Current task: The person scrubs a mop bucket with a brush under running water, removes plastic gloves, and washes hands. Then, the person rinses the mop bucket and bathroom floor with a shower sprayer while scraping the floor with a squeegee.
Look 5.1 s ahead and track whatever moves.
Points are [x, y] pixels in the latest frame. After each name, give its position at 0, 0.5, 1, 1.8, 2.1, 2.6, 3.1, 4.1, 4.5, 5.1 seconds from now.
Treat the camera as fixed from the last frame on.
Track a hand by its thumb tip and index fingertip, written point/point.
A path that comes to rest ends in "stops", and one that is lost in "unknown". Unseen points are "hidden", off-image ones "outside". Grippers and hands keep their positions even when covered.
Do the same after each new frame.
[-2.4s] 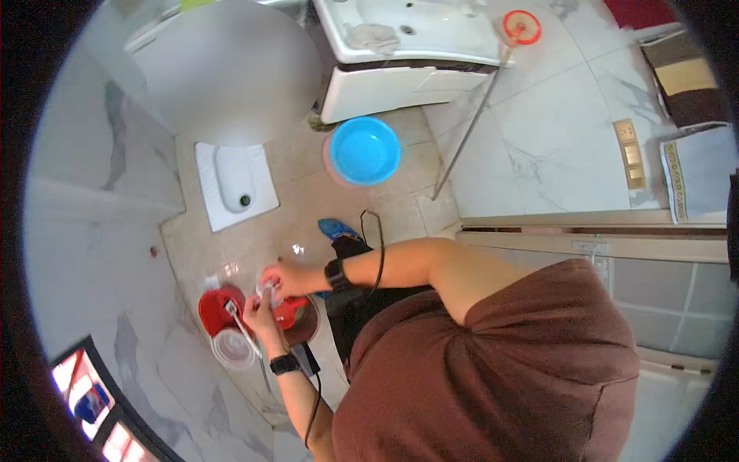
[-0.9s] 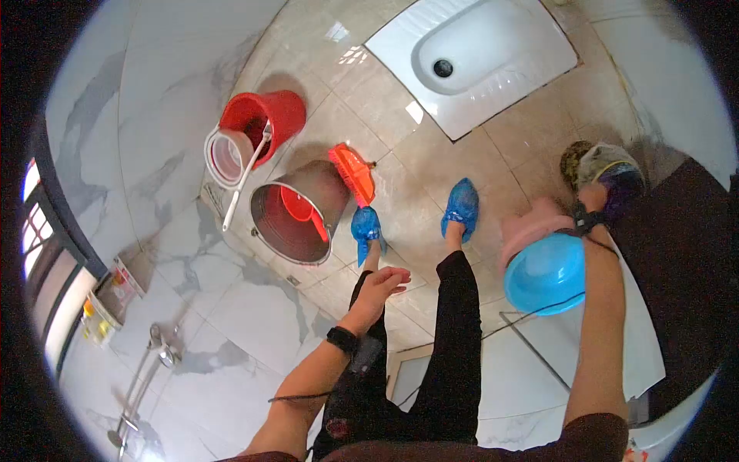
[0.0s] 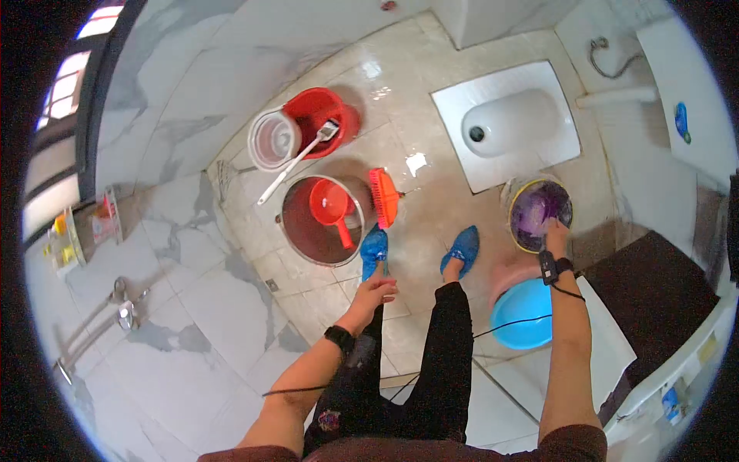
small trash bin with purple liner: [540, 215] [526, 204] stops
left hand: [391, 285]/[395, 283] [247, 300]/[253, 296] [193, 377]/[197, 382] [190, 376]/[195, 369] [167, 339]/[172, 331] [168, 302]/[175, 295] [171, 278]/[170, 273] [173, 269]/[174, 262] [202, 258]/[197, 251] [239, 252]/[243, 249]
right hand: [550, 219]/[550, 224] [552, 276]/[545, 267] [349, 314]/[358, 286] [160, 300]/[166, 298] [152, 293]/[157, 293] [172, 279]/[174, 276] [163, 280]/[165, 285] [169, 279]/[164, 277] [191, 270]/[184, 272] [272, 176]/[274, 165]

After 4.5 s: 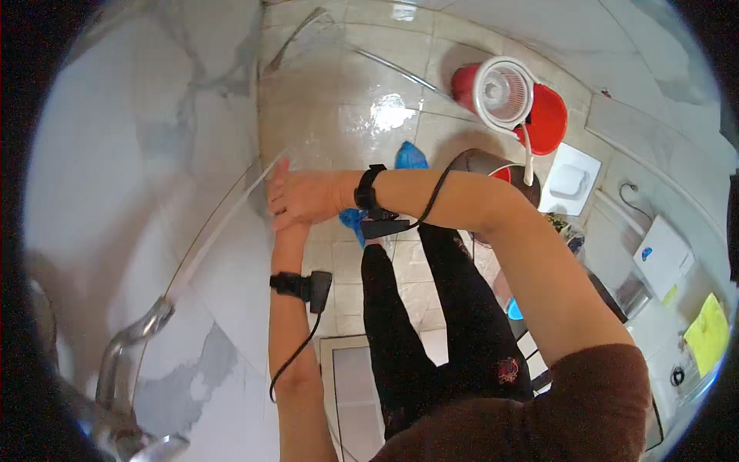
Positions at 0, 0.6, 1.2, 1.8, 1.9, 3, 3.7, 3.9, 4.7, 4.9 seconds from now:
long-handled floor squeegee: [379, 61] [374, 60] [367, 73] [428, 186] [478, 245] [520, 314] [488, 326] [497, 309] [495, 279] [475, 262]
chrome faucet lever: [162, 448] [162, 448] [162, 448] [162, 448] [161, 447] [126, 365] stops
left hand: [305, 190]/[293, 169] [336, 185]/[329, 178] [315, 214]/[304, 207] outside outside outside [377, 447]/[349, 451] [375, 423]/[335, 444] [411, 450]/[411, 436] [466, 437]/[461, 423]
right hand: [297, 223]/[273, 225] [426, 101]/[436, 91] [417, 142]/[423, 137] [506, 274]/[510, 279] [542, 333]/[539, 329] [567, 374]/[573, 383] [563, 381]/[570, 385] [563, 363]/[560, 369] [536, 387]/[545, 363] [524, 368]/[532, 347]

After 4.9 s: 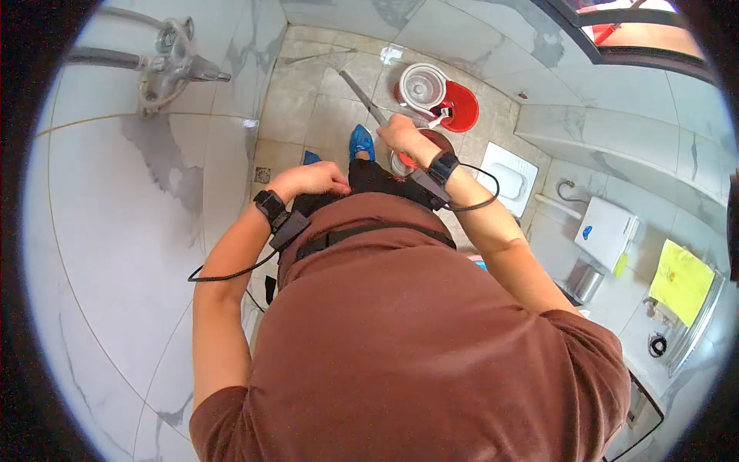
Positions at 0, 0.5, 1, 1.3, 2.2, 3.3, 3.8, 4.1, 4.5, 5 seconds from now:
long-handled floor squeegee: [350, 83] [343, 100] [343, 92] [336, 94] [353, 69] [357, 65] [356, 63] [356, 62] [355, 59] [357, 16]
chrome handheld shower head: hidden hidden hidden hidden hidden hidden hidden hidden outside [412, 21]
left hand: [345, 191]/[344, 189] [355, 200]/[359, 194] [368, 193]/[363, 194] [383, 155]/[380, 159] [288, 126]/[288, 114] unknown
right hand: [379, 132]/[389, 133] [376, 141]/[380, 144] [378, 133]/[379, 137] [363, 138]/[368, 134] [388, 113]/[392, 114] [387, 95]/[396, 103] unknown

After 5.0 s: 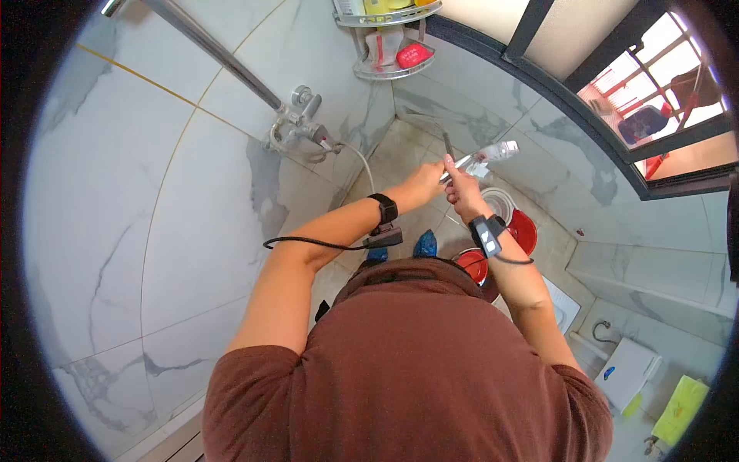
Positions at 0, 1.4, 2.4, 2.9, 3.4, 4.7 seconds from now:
long-handled floor squeegee: [447, 142] [450, 182] [434, 164] [420, 153] [420, 158] [409, 161]
chrome handheld shower head: [485, 156] [476, 197] [464, 174] [447, 153] [450, 157] [423, 156]
left hand: [446, 188]/[443, 178] [293, 111]/[303, 114] [292, 115]/[292, 120] [292, 115]/[294, 122] [313, 143]/[316, 148] [432, 168]/[433, 172]
right hand: [446, 161]/[448, 175] [453, 194]/[455, 201] [442, 186]/[442, 194] [425, 181]/[429, 190] [427, 185]/[433, 193] [423, 199]/[427, 190]

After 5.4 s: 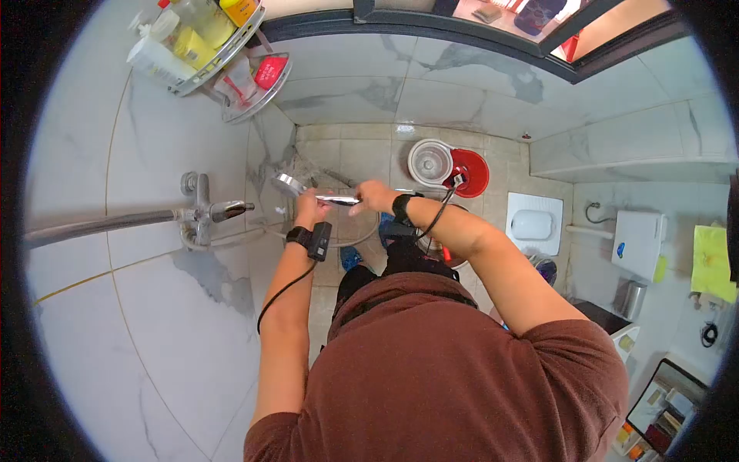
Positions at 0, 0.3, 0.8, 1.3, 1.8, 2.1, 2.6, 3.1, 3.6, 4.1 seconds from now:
long-handled floor squeegee: [335, 176] [351, 179] [379, 175] [389, 157] [408, 151] [428, 148] [408, 135] [395, 98] [361, 107] [371, 117]
chrome handheld shower head: [300, 188] [271, 195] [268, 197] [289, 176] [310, 158] [320, 147] [282, 161] [275, 170] [270, 200] [286, 210]
left hand: [314, 188]/[317, 189] [287, 189]/[290, 192] [282, 189]/[288, 189] [303, 172]/[308, 173] [324, 158]/[325, 162] [336, 151]/[336, 154] [310, 165]/[304, 165] [291, 159]/[295, 164] [297, 175]/[291, 183] [296, 180]/[300, 184]
right hand: [356, 213]/[362, 201] [383, 198]/[382, 195] [417, 202]/[423, 212] [428, 190]/[429, 193] [434, 186]/[435, 189] [449, 187]/[449, 191] [445, 173]/[443, 181] [452, 131]/[455, 141] [410, 127]/[412, 134] [415, 128]/[420, 135]

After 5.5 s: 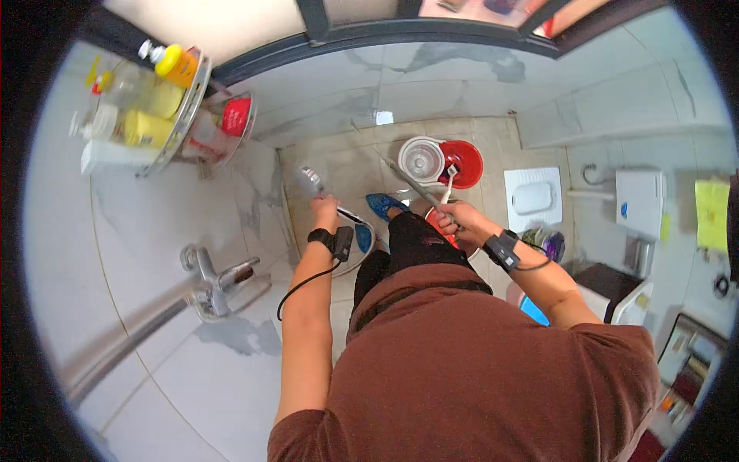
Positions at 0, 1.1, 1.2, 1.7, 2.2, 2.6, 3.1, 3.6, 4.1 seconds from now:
long-handled floor squeegee: [403, 177] [542, 232] [545, 235] [541, 243] [541, 256] [543, 247] [556, 257] [557, 277] [550, 278]
chrome handheld shower head: [314, 185] [483, 162] [495, 168] [514, 194] [530, 196] [530, 203] [535, 244] [526, 265] [517, 270]
left hand: [331, 196]/[331, 196] [459, 169]/[470, 160] [471, 174]/[483, 166] [492, 190]/[503, 189] [507, 214]/[508, 205] [510, 221]/[510, 213] [510, 254]/[517, 247] [501, 271]/[510, 263] [508, 264]/[500, 271]
right hand: [440, 209]/[439, 212] [536, 280]/[532, 282] [535, 281]/[532, 284] [527, 280]/[525, 281] [524, 268]/[521, 269] [515, 257]/[511, 253] [539, 254]/[533, 249] [539, 258]/[531, 258] [530, 262]/[522, 262]

